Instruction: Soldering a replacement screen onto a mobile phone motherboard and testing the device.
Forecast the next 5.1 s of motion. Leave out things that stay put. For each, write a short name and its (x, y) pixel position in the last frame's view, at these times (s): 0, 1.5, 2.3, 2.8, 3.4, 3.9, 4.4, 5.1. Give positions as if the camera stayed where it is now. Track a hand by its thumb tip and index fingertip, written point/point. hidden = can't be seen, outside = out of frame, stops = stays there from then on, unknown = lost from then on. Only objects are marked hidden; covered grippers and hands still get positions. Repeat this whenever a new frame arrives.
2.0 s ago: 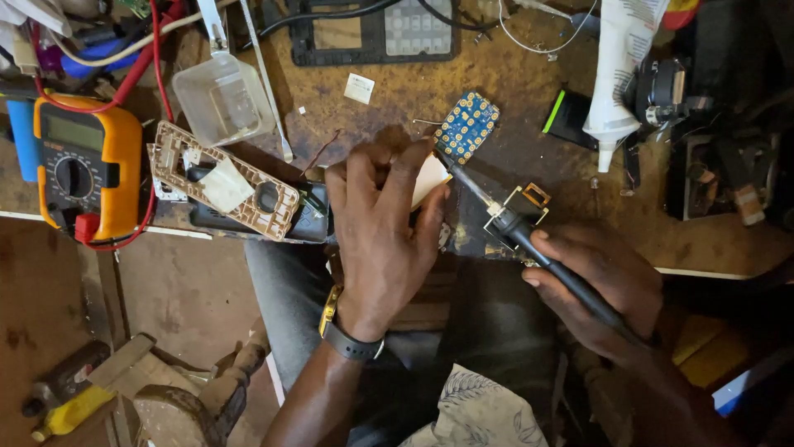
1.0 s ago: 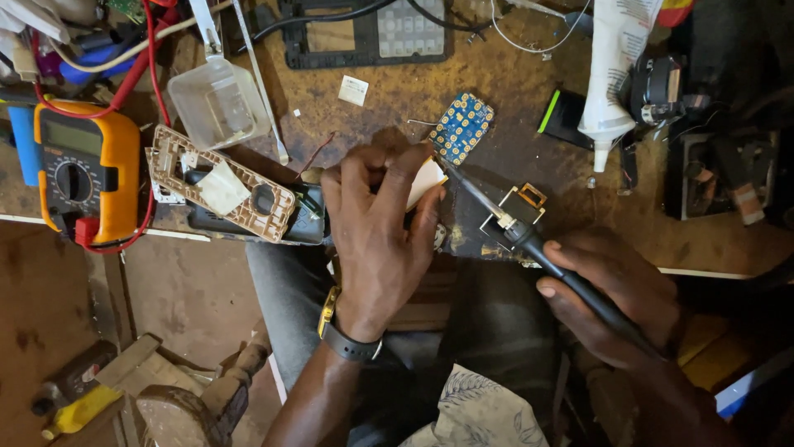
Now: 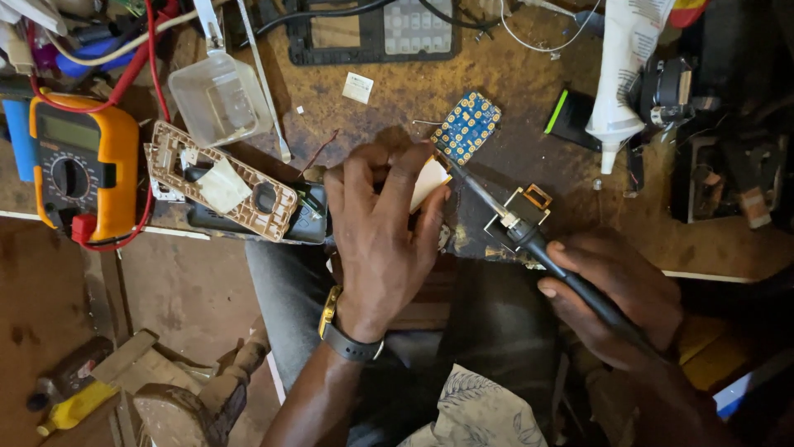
small phone screen with orange ribbon: (424, 183) (423, 182) (424, 184) (424, 186) (412, 192) stops
left hand: (443, 185)/(428, 145) (442, 187)/(419, 145) (444, 186)/(424, 145) (441, 187)/(428, 150) (428, 189)/(416, 159) stops

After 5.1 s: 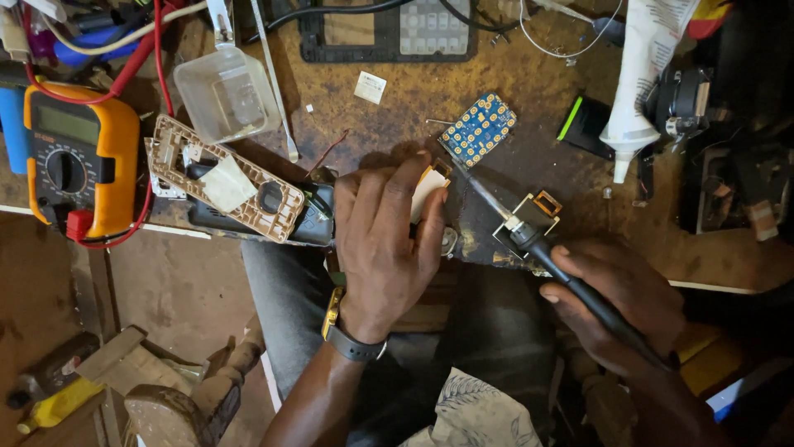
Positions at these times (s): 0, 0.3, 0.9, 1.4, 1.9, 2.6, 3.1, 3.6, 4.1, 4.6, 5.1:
black-handled soldering iron: (556, 264) (554, 263) (553, 260) (549, 258) (548, 255) (576, 252) (565, 262) (557, 258) (562, 263) (566, 266) (571, 267)
small phone screen with orange ribbon: (423, 194) (424, 193) (424, 193) (422, 195) (423, 194) (407, 212) (396, 208) (391, 192) (404, 188) (413, 191) (423, 190)
left hand: (442, 191)/(427, 160) (442, 191)/(426, 160) (441, 190)/(426, 159) (440, 192)/(423, 158) (439, 190)/(424, 160) (419, 204)/(407, 205) (389, 231)/(390, 200) (419, 208)/(372, 158) (428, 200)/(386, 146) (435, 199)/(402, 151) (446, 198)/(419, 147)
right hand: (543, 287)/(562, 252) (539, 282)/(558, 252) (540, 279)/(558, 248) (544, 286)/(555, 242) (535, 282)/(553, 244) (573, 289)/(584, 236) (570, 297)/(578, 247) (549, 279)/(563, 245) (565, 296)/(572, 249) (572, 299)/(578, 252) (577, 307)/(579, 249)

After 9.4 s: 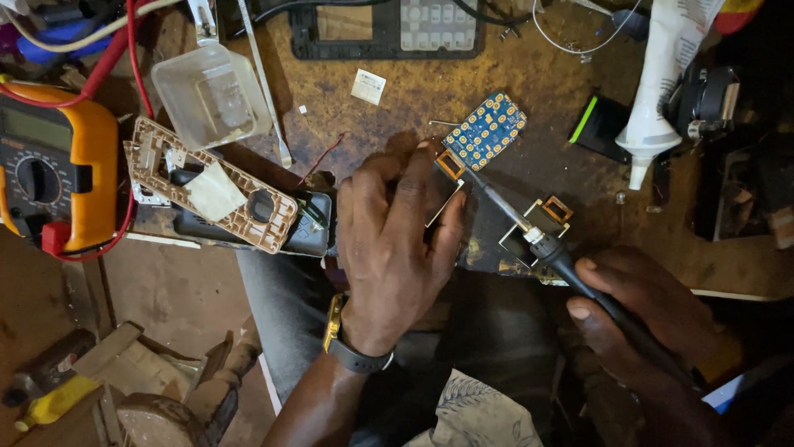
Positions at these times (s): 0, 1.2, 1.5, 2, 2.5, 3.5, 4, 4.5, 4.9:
black-handled soldering iron: (582, 281) (582, 280) (575, 277) (559, 268) stops
right hand: (583, 318)/(584, 261) (582, 315)/(583, 266) (574, 324)/(584, 268) (553, 297)/(556, 257) (559, 296)/(563, 279) (551, 292)/(564, 259) (557, 300)/(565, 261) (544, 291)/(562, 259) (547, 290)/(563, 257)

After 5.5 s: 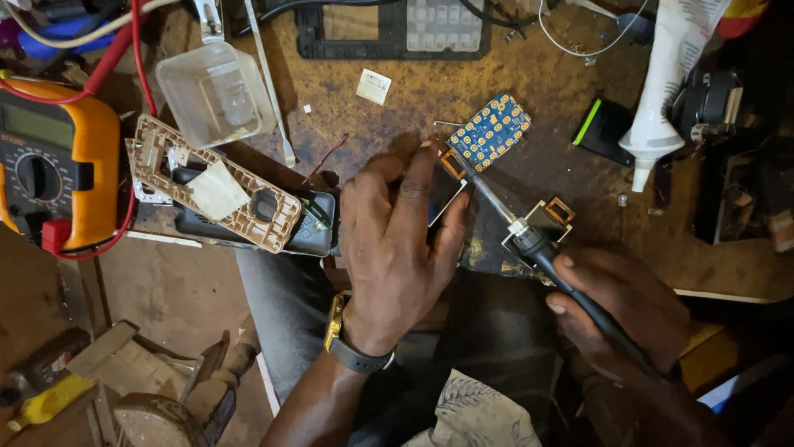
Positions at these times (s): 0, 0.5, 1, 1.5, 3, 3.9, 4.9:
black-handled soldering iron: (561, 272) (562, 273) (558, 269) (558, 270) (565, 276) (570, 281) (572, 284)
right hand: (554, 302)/(565, 266) (552, 300)/(565, 266) (547, 295)/(566, 259) (546, 293)/(562, 263) (556, 302)/(568, 268) (567, 315)/(570, 271) (577, 324)/(575, 280)

